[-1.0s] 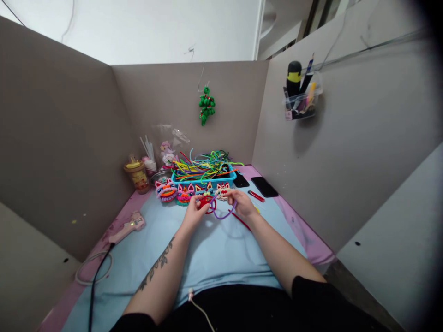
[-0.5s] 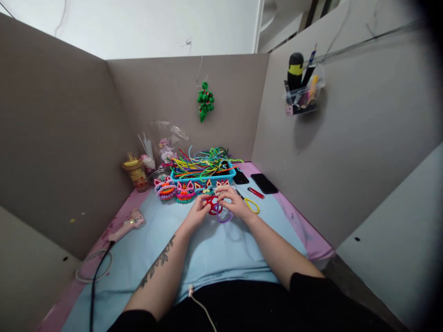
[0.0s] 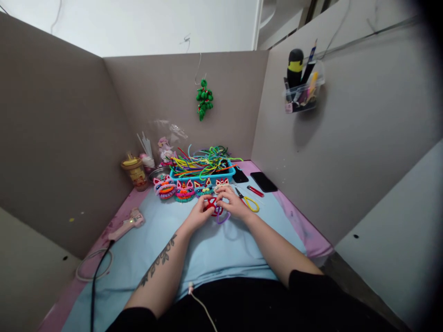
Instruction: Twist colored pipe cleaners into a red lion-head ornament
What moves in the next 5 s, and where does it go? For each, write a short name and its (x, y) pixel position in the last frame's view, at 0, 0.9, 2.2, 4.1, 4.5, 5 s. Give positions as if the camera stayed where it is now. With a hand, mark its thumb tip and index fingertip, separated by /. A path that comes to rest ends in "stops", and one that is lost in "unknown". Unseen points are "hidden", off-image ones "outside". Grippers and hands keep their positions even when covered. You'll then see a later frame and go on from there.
red pipe-cleaner lion-head frame: (213, 205) (209, 203) (206, 200) (210, 206) (215, 196) (212, 196)
purple pipe cleaner: (221, 217) (222, 202) (219, 192) (222, 213) (227, 208) (222, 217)
left hand: (215, 208)/(213, 199) (214, 205)/(210, 197) (209, 201)/(203, 195) (214, 207)/(211, 199) (208, 200)/(204, 195) (213, 201)/(209, 192)
right hand: (217, 203)/(217, 204) (216, 202)/(214, 200) (214, 204)/(208, 201) (215, 207)/(215, 210) (220, 194)/(221, 199) (215, 198)/(216, 202)

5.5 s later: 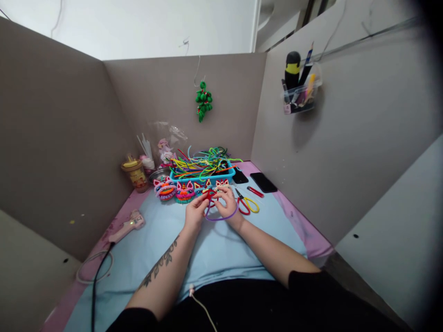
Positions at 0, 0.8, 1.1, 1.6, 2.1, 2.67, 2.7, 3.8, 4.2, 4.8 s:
purple pipe cleaner: (220, 218) (216, 209) (217, 208) (216, 202) (217, 194) (216, 190) (216, 189) (212, 190) (211, 190) (207, 189)
left hand: (210, 200)/(208, 195) (209, 201)/(207, 195) (209, 201)/(207, 196) (209, 201)/(208, 197) (213, 202)/(212, 198) (211, 202)/(207, 191) (211, 202)/(207, 191) (210, 202)/(204, 195) (211, 201)/(204, 195) (208, 200)/(199, 192)
right hand: (216, 201)/(214, 200) (209, 213)/(203, 212) (209, 214)/(202, 213) (211, 210)/(208, 210) (220, 193)/(220, 195) (214, 200)/(215, 199) (214, 200)/(215, 199) (214, 201)/(215, 204) (213, 200)/(214, 204) (215, 200)/(214, 200)

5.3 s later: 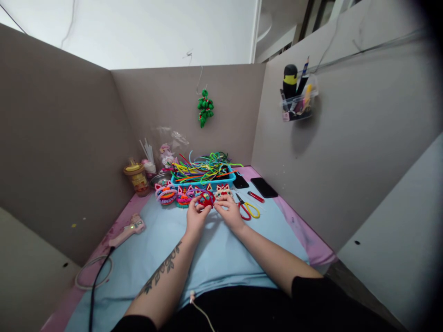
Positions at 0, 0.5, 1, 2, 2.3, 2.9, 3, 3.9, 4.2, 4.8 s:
red pipe-cleaner lion-head frame: (207, 200) (207, 201) (207, 201) (215, 211) (216, 205) (215, 204) (214, 203) (210, 205) stops
purple pipe cleaner: (207, 194) (206, 194) (205, 189) (209, 195) (214, 196) stops
left hand: (211, 206)/(202, 197) (212, 206)/(203, 198) (211, 206)/(202, 198) (218, 212)/(212, 203) (213, 208)/(205, 199) (214, 207)/(214, 211) (213, 207)/(213, 211) (215, 207)/(207, 201) (214, 207)/(207, 200) (215, 208)/(212, 202)

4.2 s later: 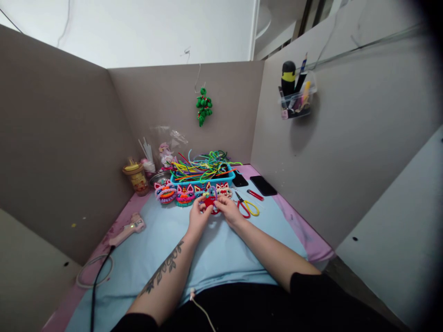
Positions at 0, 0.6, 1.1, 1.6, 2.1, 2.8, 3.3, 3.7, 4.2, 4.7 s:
right hand: (215, 201)/(217, 207) (214, 202)/(219, 207) (223, 196)/(223, 197) (223, 196)/(223, 196) (230, 191)/(230, 192) (218, 205)/(220, 205) (215, 208)/(217, 207) (219, 200)/(217, 195) (219, 200)/(220, 198) (218, 201)/(216, 200)

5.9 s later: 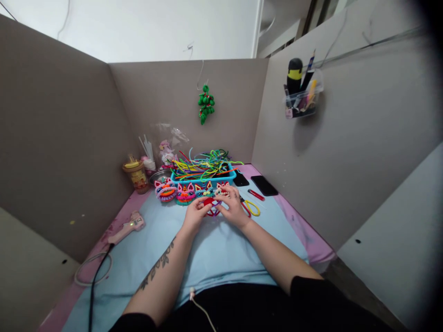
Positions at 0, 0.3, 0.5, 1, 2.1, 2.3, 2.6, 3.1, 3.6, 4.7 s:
purple pipe cleaner: (216, 208) (216, 210) (216, 213) (216, 213) (202, 220) (201, 222) (213, 225) (222, 227) (230, 217) (231, 219)
left hand: (213, 204)/(209, 199) (213, 204)/(212, 199) (215, 204)/(213, 200) (216, 207)/(213, 200) (206, 200)/(198, 197) (205, 200)/(198, 198) (210, 202)/(204, 200) stops
right hand: (218, 205)/(215, 199) (219, 203)/(216, 205) (218, 204)/(216, 205) (218, 204)/(215, 200) (203, 241)/(198, 244) (202, 240)/(192, 241) (217, 203)/(216, 202) (218, 202)/(215, 203) (215, 204)/(213, 205) (219, 200)/(218, 203)

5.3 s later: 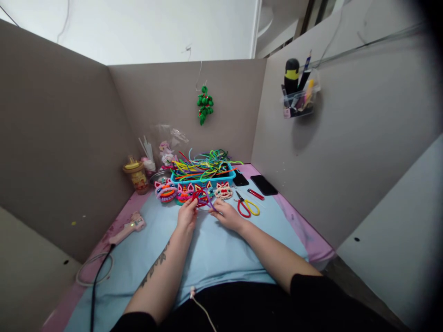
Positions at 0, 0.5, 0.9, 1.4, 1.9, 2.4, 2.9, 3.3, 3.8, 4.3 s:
red pipe-cleaner lion-head frame: (199, 198) (205, 202) (211, 200) (212, 204) (211, 203) (212, 197) (210, 200) (212, 203) stops
purple pipe cleaner: (210, 201) (218, 196) (215, 185) (215, 195) (214, 195) (216, 190) (216, 192) stops
left hand: (198, 198)/(195, 200) (208, 205)/(203, 203) (209, 204)/(207, 201) (212, 205)/(209, 204) (209, 202)/(207, 198) (214, 204)/(208, 197) (211, 203)/(205, 198) (212, 204)/(208, 201) (214, 208)/(207, 196) (212, 207)/(208, 197)
right hand: (213, 213)/(207, 212) (228, 192)/(223, 187) (215, 205)/(214, 200) (214, 203)/(218, 208) (214, 203)/(215, 208) (216, 200)/(215, 203) (216, 202)/(218, 200) (216, 202)/(216, 202) (219, 199)/(221, 204) (218, 201)/(220, 204)

